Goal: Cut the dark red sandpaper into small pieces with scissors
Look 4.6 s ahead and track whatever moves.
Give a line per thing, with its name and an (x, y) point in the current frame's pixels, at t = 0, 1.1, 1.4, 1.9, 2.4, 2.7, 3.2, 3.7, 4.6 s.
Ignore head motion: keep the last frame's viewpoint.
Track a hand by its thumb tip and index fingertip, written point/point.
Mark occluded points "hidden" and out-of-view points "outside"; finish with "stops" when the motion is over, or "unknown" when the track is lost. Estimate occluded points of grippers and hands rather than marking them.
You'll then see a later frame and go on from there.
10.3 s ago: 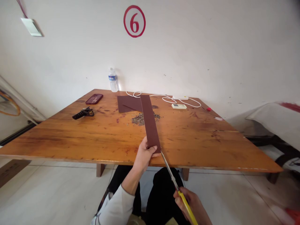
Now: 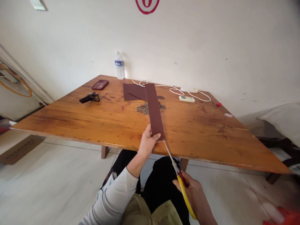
right hand: (174, 180)/(178, 184) (169, 177)/(169, 187) (169, 180)/(170, 183) (175, 180)/(178, 184) (177, 179)/(180, 180) (177, 179)/(181, 182) (176, 178)/(182, 183) (176, 178)/(168, 183) unknown

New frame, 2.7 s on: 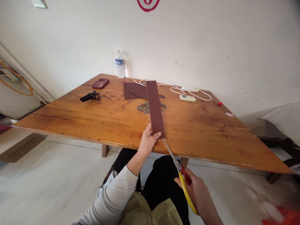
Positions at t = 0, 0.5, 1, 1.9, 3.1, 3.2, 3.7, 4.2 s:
long dark red sandpaper strip: (155, 109) (156, 110) (154, 111) (151, 110) (165, 117) (165, 117) (161, 119) (161, 117)
scissors with yellow and red handles: (179, 169) (179, 169) (175, 171) hidden (178, 147) (177, 146) (178, 148) (175, 147)
left hand: (163, 133)/(160, 124) (163, 133)/(161, 125) (164, 133)/(161, 127) (163, 131)/(159, 125) (168, 142)/(165, 137) (169, 143)/(165, 139) (167, 139)/(165, 133) (166, 138)/(164, 132)
right hand: (177, 177)/(181, 180) (177, 177)/(182, 181) (176, 176)/(168, 181) unknown

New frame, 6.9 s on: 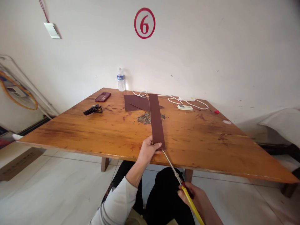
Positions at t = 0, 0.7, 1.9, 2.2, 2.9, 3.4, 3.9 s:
scissors with yellow and red handles: (180, 182) (181, 183) (179, 183) (178, 186) (171, 182) (176, 180) (179, 181)
right hand: (177, 191)/(181, 195) (179, 191)/(182, 197) (176, 193)/(182, 199) (175, 190)/(172, 197) (166, 187)/(171, 199) (174, 191)/(175, 195) (176, 191)/(181, 195)

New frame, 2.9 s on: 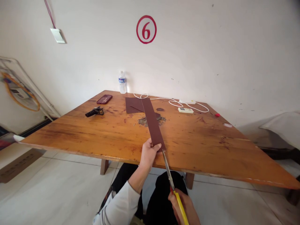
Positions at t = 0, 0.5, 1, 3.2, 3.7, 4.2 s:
scissors with yellow and red handles: (172, 186) (177, 183) (180, 185) hidden hidden (179, 183)
right hand: (166, 190)/(172, 203) (175, 194)/(176, 199) (177, 195)/(182, 198) unknown

